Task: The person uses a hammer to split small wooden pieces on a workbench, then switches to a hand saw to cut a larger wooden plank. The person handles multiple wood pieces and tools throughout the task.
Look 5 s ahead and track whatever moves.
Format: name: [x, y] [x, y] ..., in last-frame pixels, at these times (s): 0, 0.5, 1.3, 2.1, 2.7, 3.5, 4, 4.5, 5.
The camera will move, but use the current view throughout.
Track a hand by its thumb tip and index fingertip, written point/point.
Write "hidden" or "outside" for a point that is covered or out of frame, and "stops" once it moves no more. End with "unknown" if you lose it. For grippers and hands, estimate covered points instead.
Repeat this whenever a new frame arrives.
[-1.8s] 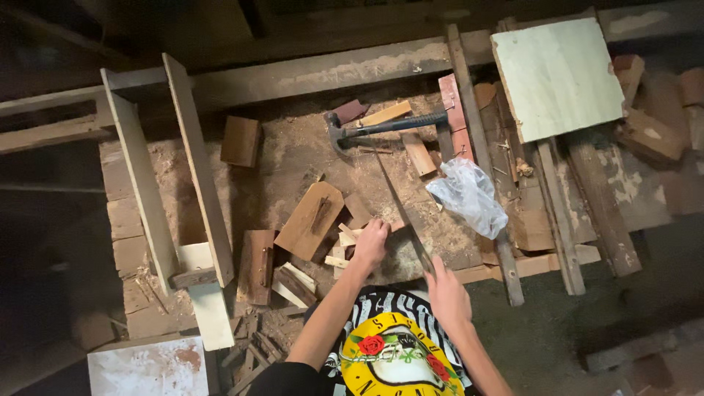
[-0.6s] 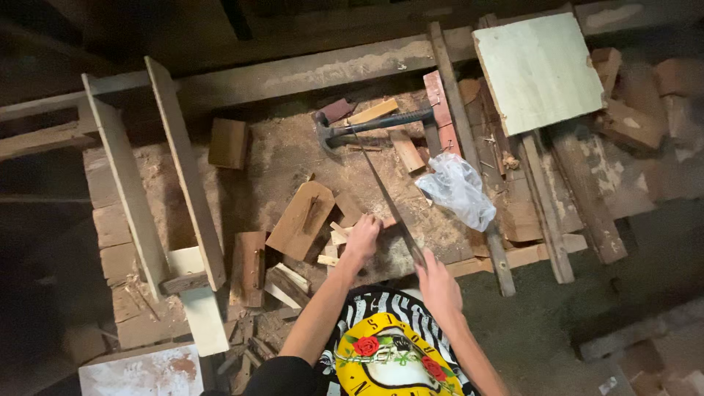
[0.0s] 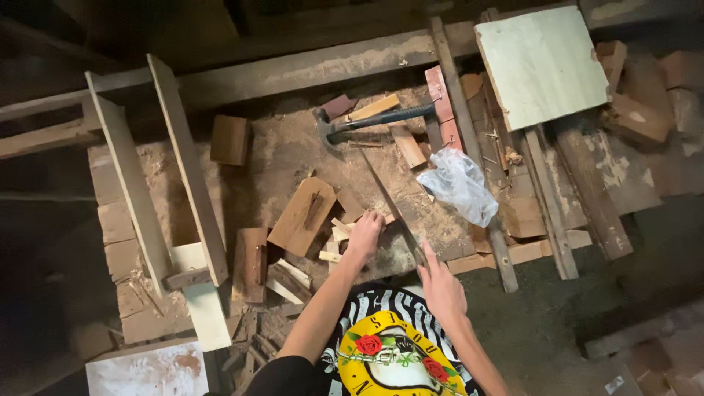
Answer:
hand saw: [396, 213] [392, 199] [395, 212] stops
right hand: [422, 270]/[429, 242] [417, 262]/[420, 231] [422, 272]/[420, 241] [425, 277]/[424, 246] [420, 267]/[419, 238] [419, 265]/[417, 234] [425, 275]/[422, 243] [422, 268]/[420, 238] [430, 278]/[427, 247]

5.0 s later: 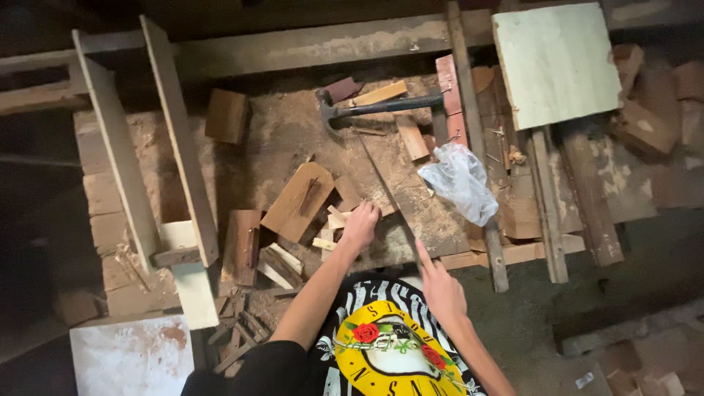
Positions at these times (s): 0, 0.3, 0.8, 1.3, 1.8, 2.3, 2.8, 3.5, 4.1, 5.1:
hand saw: [393, 200] [390, 200] [387, 195] [386, 196] [382, 187] [382, 189] [391, 207] [393, 206] [391, 190] [388, 193]
right hand: [422, 271]/[422, 241] [416, 259]/[415, 231] [414, 256]/[413, 227] [415, 258]/[411, 227] [413, 253]/[410, 224] [411, 255]/[409, 224] [417, 266]/[413, 234] [420, 272]/[421, 240] [419, 262]/[419, 230] [416, 262]/[415, 231]

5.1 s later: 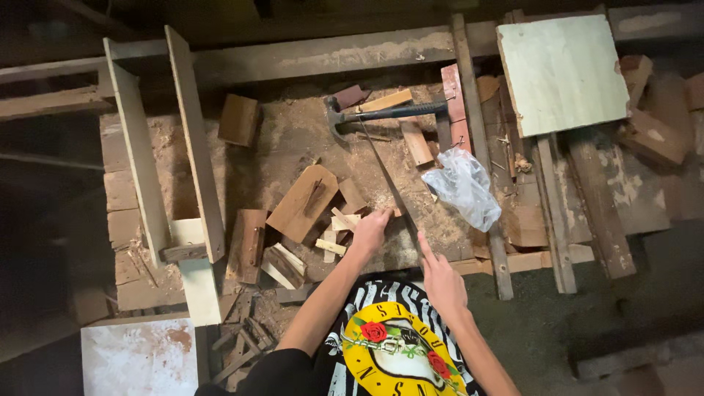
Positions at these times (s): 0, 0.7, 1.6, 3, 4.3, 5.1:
hand saw: [396, 195] [399, 202] [399, 207] [394, 206] [416, 173] [394, 184]
right hand: [423, 263]/[422, 232] [422, 265]/[420, 234] [425, 270]/[423, 239] [425, 273]/[424, 244] [430, 247]/[436, 220] [415, 251]/[417, 220]

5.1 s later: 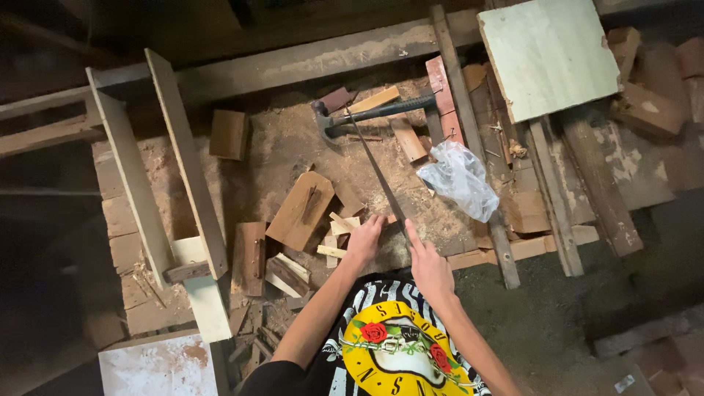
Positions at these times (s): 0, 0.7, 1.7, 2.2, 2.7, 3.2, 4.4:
hand saw: [384, 185] [387, 184] [386, 196] [395, 209] stops
left hand: [376, 237]/[384, 217] [386, 224]/[381, 216] [377, 231]/[382, 219] stops
right hand: [410, 251]/[409, 220] [410, 250]/[410, 216] [414, 255]/[411, 223] [423, 263]/[430, 250] [427, 261]/[436, 253] [419, 260]/[428, 255] [420, 264]/[431, 255]

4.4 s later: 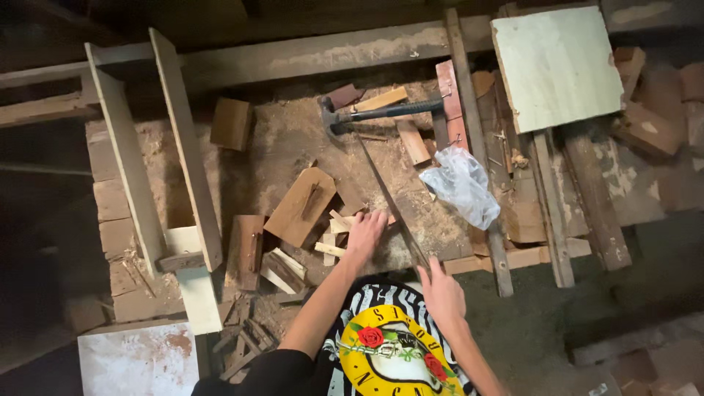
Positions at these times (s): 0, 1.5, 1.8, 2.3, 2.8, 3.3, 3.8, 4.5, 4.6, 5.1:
hand saw: [396, 211] [396, 217] [393, 213] [393, 216] [397, 220] [396, 219] [399, 225] [392, 216] [397, 220] [397, 220]
right hand: [421, 269]/[431, 260] [427, 279]/[436, 272] [422, 274]/[429, 269] [423, 277]/[432, 270] [429, 285]/[437, 279] [430, 285]/[439, 279] [432, 291]/[439, 286] [423, 277]/[433, 271] [425, 282]/[435, 273] [427, 280]/[436, 277]

